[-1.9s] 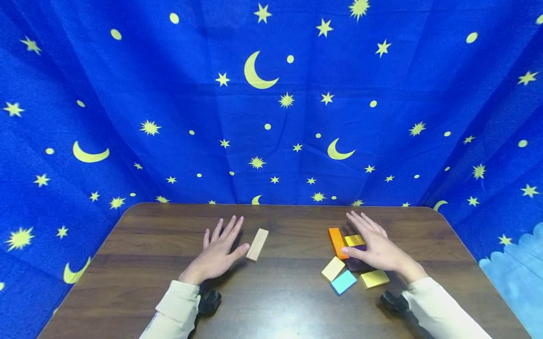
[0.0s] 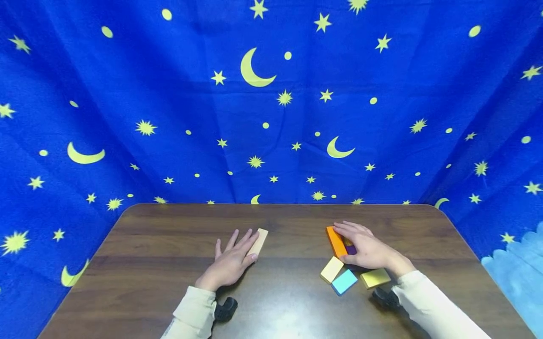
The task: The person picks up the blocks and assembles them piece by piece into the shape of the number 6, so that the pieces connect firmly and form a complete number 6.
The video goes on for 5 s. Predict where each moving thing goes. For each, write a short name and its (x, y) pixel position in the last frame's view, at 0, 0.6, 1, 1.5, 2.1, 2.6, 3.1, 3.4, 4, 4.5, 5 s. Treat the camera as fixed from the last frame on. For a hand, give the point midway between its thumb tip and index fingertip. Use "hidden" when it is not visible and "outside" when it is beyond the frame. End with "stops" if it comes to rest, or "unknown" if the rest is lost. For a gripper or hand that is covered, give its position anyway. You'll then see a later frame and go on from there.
orange block: (336, 242) (335, 242) (334, 243) (333, 242) (332, 238) (320, 228) (306, 225) (299, 222) (287, 216) (280, 215) (274, 215)
right hand: (335, 243) (331, 243) (331, 245) (331, 245) (329, 239) (317, 230) (303, 226) (296, 224) (283, 217) (277, 217) (271, 215)

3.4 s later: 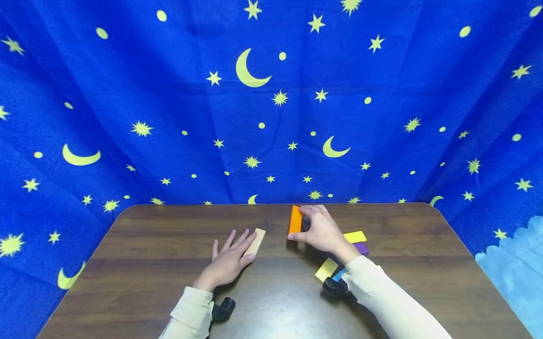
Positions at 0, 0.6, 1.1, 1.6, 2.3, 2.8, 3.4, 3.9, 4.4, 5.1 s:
orange block: (295, 221) (283, 215) (277, 215) (271, 215) stops
right hand: (292, 223) (280, 217) (274, 217) stops

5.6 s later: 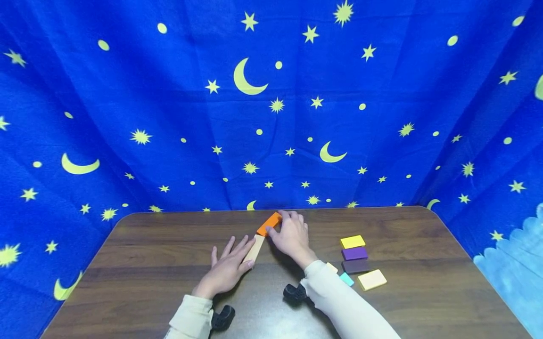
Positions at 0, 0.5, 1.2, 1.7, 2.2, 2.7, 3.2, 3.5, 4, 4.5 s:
right hand: (270, 220) (279, 220) (304, 229) (322, 232) (341, 231) (351, 233) (350, 239) (348, 239) (350, 240) (348, 236)

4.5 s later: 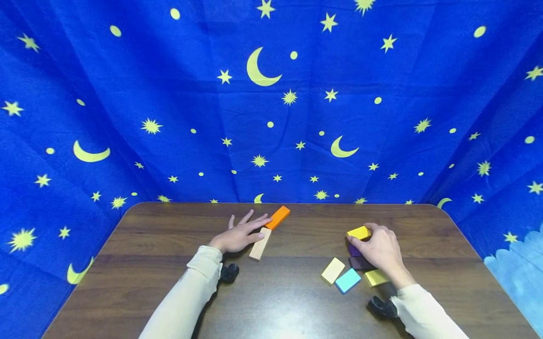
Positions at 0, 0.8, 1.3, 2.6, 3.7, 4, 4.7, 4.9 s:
bright yellow block: (359, 233) (343, 234) (331, 237) (301, 248) (279, 261) (273, 264) (262, 273) (259, 274)
right hand: (356, 233) (342, 232) (330, 235) (298, 247) (275, 261) (269, 264) (257, 272) (254, 275)

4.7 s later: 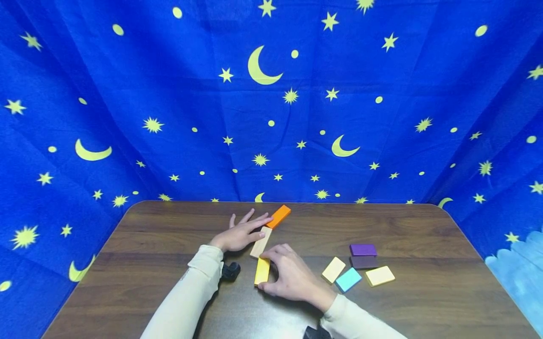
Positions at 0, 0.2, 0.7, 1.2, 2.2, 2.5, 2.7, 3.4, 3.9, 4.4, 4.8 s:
right hand: (258, 271) (255, 273) (249, 276) (248, 277) (249, 273) (249, 273) (250, 273) (266, 266) (287, 258) (309, 258) (323, 258)

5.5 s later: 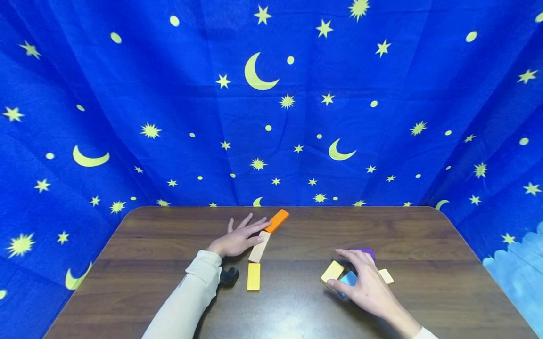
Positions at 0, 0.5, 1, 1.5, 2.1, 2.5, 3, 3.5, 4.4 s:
pale yellow block: (333, 273) (333, 273) (333, 273) (332, 273) (330, 274) (325, 274) (315, 276) (303, 277) (287, 284)
right hand: (330, 267) (330, 270) (329, 274) (328, 275) (327, 276) (322, 277) (312, 278) (301, 280) (284, 286)

